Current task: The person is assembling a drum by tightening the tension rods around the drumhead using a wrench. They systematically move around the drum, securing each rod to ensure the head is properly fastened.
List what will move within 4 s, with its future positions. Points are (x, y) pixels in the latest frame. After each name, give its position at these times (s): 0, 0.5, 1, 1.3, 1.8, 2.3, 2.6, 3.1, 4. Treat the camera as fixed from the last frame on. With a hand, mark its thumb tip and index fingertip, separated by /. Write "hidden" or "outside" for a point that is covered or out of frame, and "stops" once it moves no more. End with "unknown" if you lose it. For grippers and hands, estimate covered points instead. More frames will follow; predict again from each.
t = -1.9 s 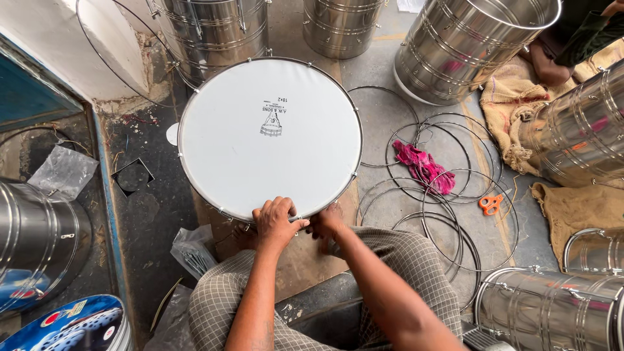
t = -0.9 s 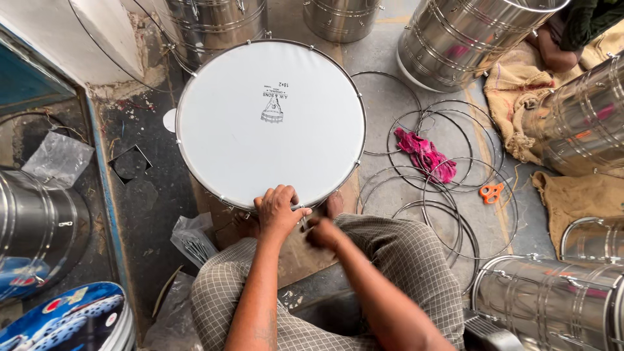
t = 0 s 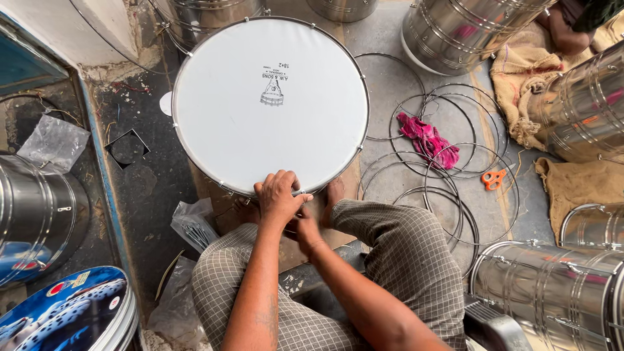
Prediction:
steel drum with white printed drumhead: (270, 107) (270, 107) (270, 107) (270, 107) (271, 118) (273, 122) (269, 112) stops
small metal wrench: (297, 215) (312, 220) (296, 213) (309, 207) (343, 180) (374, 148) (311, 238) (291, 231) (296, 224)
left hand: (312, 198)/(294, 188) (311, 199)/(294, 189) (310, 197)/(292, 187) (300, 188)/(286, 180) (197, 161)/(189, 167) (272, 195)/(253, 188) (308, 210)/(283, 166) (307, 204)/(293, 195) (308, 203)/(293, 197)
right hand: (289, 215)/(290, 209) (312, 228)/(319, 215) (291, 214)/(291, 211) (318, 218)/(318, 216) (335, 174)/(334, 177) (381, 152)/(374, 154) (312, 229)/(311, 227) (286, 220)/(287, 216) (295, 227)/(296, 224)

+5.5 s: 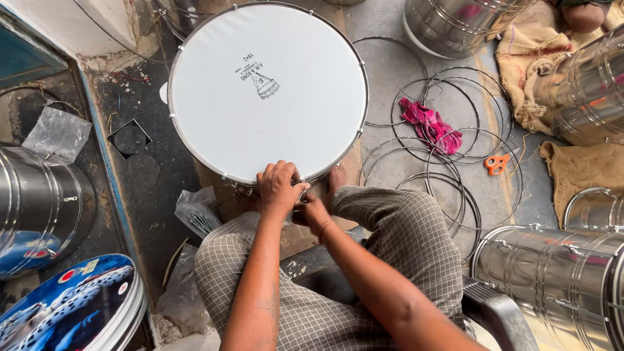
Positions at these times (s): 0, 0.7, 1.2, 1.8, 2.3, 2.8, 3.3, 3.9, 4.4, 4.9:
steel drum with white printed drumhead: (268, 96) (268, 96) (268, 96) (268, 96) (268, 96) (268, 96) (268, 96) (268, 96) (268, 96) (274, 110)
small metal wrench: (301, 203) (292, 211) (307, 196) (296, 206) (311, 191) (297, 207) (312, 190) (294, 206) (311, 192) (331, 181)
left hand: (308, 186)/(293, 179) (308, 187)/(294, 180) (309, 187)/(294, 181) (308, 184)/(293, 178) (309, 186)/(294, 179) (309, 185)/(295, 179) (310, 186)/(295, 180) (308, 185)/(294, 178) (307, 184)/(292, 177) (202, 155)/(201, 165)
right hand: (295, 202)/(292, 199) (292, 207)/(294, 202) (308, 196)/(306, 193) (291, 205)/(293, 202) (316, 196)/(313, 192) (295, 206)/(297, 202) (317, 194)/(313, 196) (288, 201)/(289, 197) (324, 199)/(322, 198) (338, 168)/(336, 170)

